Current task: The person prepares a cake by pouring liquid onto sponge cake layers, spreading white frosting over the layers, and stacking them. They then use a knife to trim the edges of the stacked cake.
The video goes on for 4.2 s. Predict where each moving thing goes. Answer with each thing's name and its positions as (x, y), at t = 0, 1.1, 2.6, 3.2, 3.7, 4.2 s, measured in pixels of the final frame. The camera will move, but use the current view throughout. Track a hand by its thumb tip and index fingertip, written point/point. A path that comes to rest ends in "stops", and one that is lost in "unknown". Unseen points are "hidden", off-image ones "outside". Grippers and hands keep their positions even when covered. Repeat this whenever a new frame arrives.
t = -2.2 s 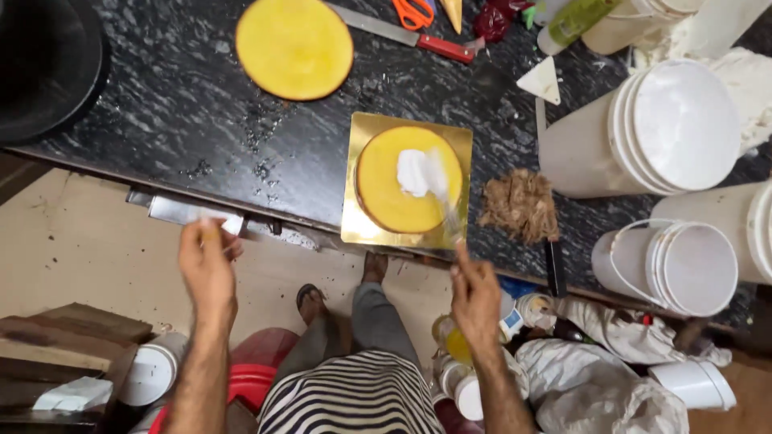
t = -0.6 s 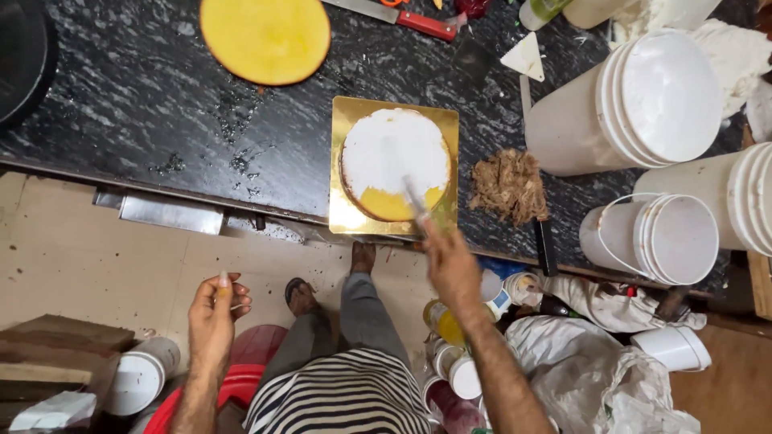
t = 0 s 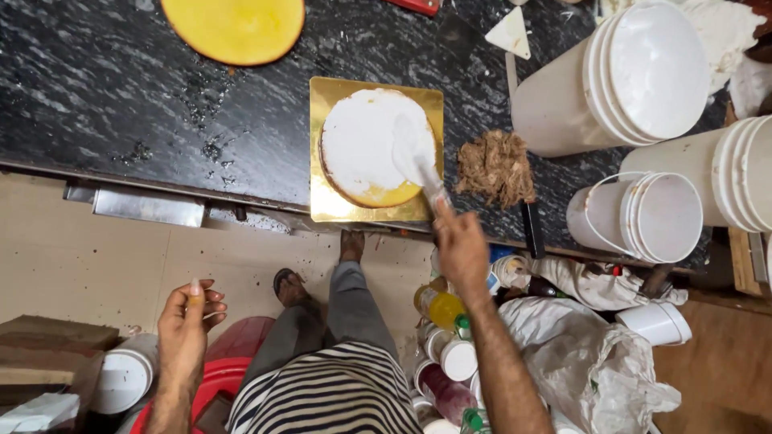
blue-handled icing spatula: (434, 193) (397, 211) (362, 250) (671, 102) hidden hidden
round yellow sponge layer: (233, 17) (233, 17) (233, 17) (233, 17) outside (193, 22)
left hand: (196, 288)/(212, 288) (194, 283)/(209, 282) (196, 253)/(214, 249) (189, 123)/(173, 117) (209, 2)/outside (185, 36)/(184, 33)
right hand: (438, 229)/(441, 203) (419, 252)/(415, 229) (397, 287)/(392, 262) (643, 141)/(655, 134) (269, 39)/(284, 39) (240, 47)/(260, 32)

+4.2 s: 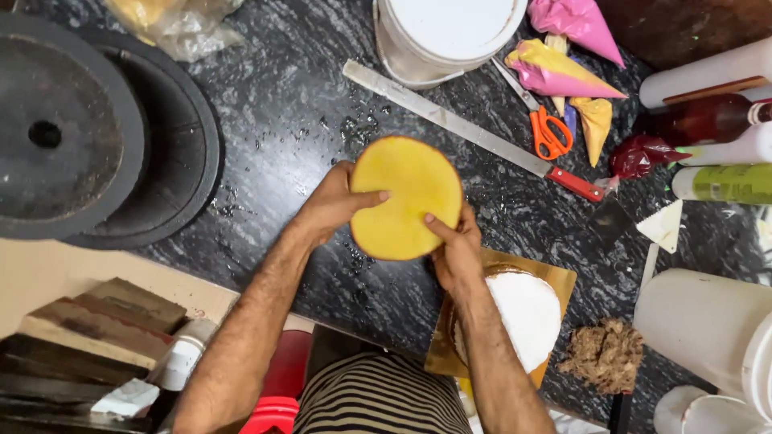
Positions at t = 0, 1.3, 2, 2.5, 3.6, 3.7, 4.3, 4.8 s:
round yellow sponge layer: (405, 198) outside outside outside outside outside (519, 396) (527, 377)
left hand: (387, 196)/(378, 179) (461, 405)/(477, 373) (579, 404)/(589, 337) (467, 330)/(528, 311) (533, 419)/(544, 369) (538, 431)/(541, 383) (493, 399)/(489, 377) (487, 385)/(480, 374)
right hand: (430, 217)/(444, 194) (555, 416)/(553, 371) (667, 413)/(683, 349) (636, 424)/(617, 375) (617, 402)/(613, 363) (606, 398)/(599, 359) (531, 333)/(524, 303) (526, 309)/(528, 281)

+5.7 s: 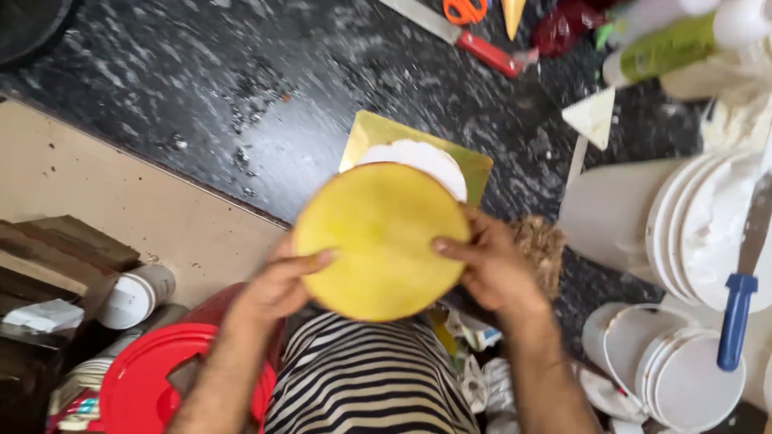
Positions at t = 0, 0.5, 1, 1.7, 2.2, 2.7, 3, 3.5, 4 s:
round yellow sponge layer: (381, 241) (318, 277) (430, 215) (427, 209) (432, 223) (421, 227) (414, 221) (410, 217) (422, 223)
square gold cake board: (414, 169) (414, 169) (414, 169) (414, 169) (414, 169) (414, 169) (414, 169) (414, 169) (461, 239)
left hand: (328, 261)/(342, 222) (272, 264)/(289, 231) (447, 182)/(441, 161) (479, 240)/(479, 176) (394, 226)/(368, 186) (400, 235)/(358, 198) (389, 220)/(358, 175) (470, 171)/(454, 144) (447, 296)/(460, 234)
right hand: (431, 245)/(429, 211) (379, 295)/(382, 259) (453, 264)/(455, 255) (506, 255)/(512, 238) (475, 238)/(492, 208) (400, 226)/(423, 175) (387, 254)/(398, 204) (483, 274)/(524, 248) (521, 300)/(542, 296)

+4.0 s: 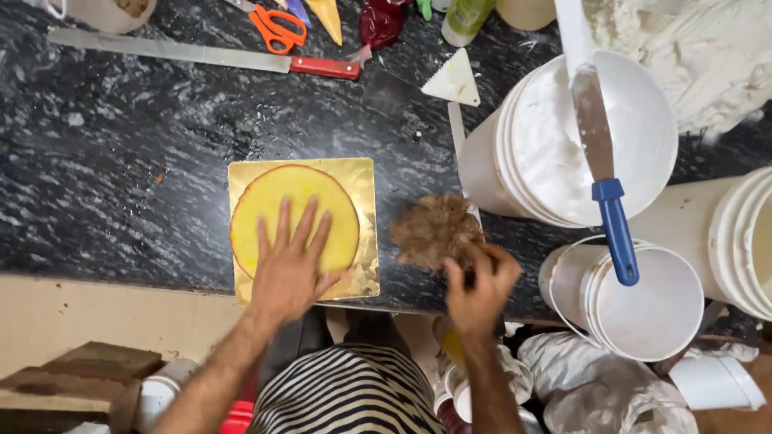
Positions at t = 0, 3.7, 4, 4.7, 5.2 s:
round yellow sponge layer: (296, 225) hidden hidden (5, 282) (73, 238)
square gold cake board: (304, 229) hidden hidden (22, 283) (91, 242)
black cake turntable: hidden outside outside (25, 258) (30, 239)
right hand: (446, 260)/(463, 248) outside (56, 251)/(60, 230) (156, 267)/(160, 254) (257, 278)/(255, 273)

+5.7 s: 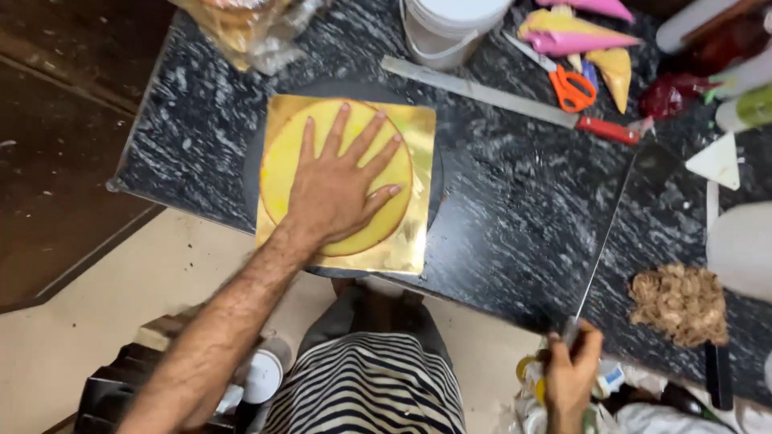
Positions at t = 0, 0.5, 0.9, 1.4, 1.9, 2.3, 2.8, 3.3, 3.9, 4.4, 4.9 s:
long dark-handled knife: (596, 268) (428, 281) (419, 217) (418, 224) (430, 265) (426, 246) (426, 263) (430, 256) (419, 205) (423, 247) (413, 198)
left hand: (400, 190)/(402, 139) (412, 174)/(411, 136) (411, 173)/(411, 135) (411, 170)/(409, 133) (412, 160)/(406, 123) (409, 163)/(404, 124) (408, 165)/(402, 127) (411, 165)/(406, 127) (416, 170)/(414, 134) stops
right hand: (552, 333)/(567, 322) (417, 333)/(438, 296) (414, 286)/(433, 252) (418, 296)/(434, 265) (429, 338)/(445, 301) (426, 320)/(442, 282) (425, 325)/(441, 292) (427, 325)/(443, 287) (420, 278)/(434, 249) (427, 328)/(443, 290) (419, 275)/(433, 244)

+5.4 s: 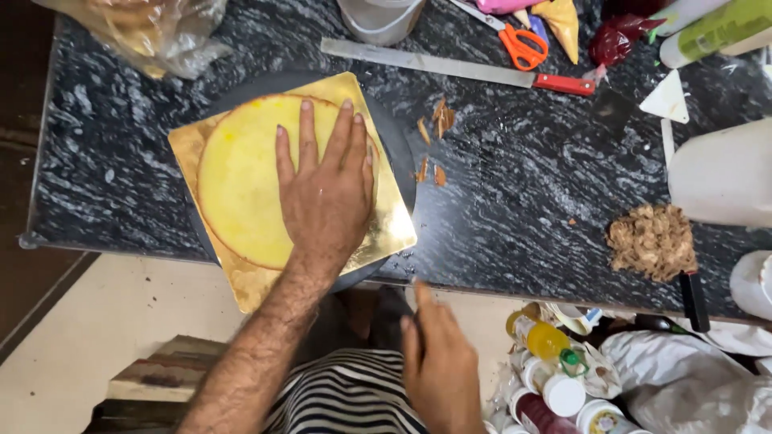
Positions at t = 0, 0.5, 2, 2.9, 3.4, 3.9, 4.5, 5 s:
round yellow sponge layer: (286, 182) (276, 170) (270, 168) (269, 159) (274, 153) (278, 152) (277, 156) (279, 159)
square gold cake board: (293, 192) (283, 175) (276, 173) (273, 164) (276, 155) (278, 154) (278, 161) (281, 163)
black cake turntable: (297, 180) (290, 167) (283, 170) (280, 161) (284, 157) (287, 154) (285, 160) (285, 163)
long dark-handled knife: (404, 247) (387, 215) (402, 207) (379, 201) (391, 203) (380, 164) (393, 188) (385, 199)
left hand: (368, 151)/(356, 113) (365, 152)/(352, 109) (363, 156)/(353, 113) (359, 147)/(349, 100) (365, 139)/(351, 98) (364, 146)/(356, 103) (366, 139)/(354, 98) (369, 146)/(359, 102)
right hand: (411, 314)/(425, 276) (395, 294)/(407, 254) (401, 288)/(414, 252) (387, 279)/(401, 242) (399, 289)/(412, 249) (386, 252)/(400, 216) (395, 270)/(408, 232) (395, 278)/(408, 242)

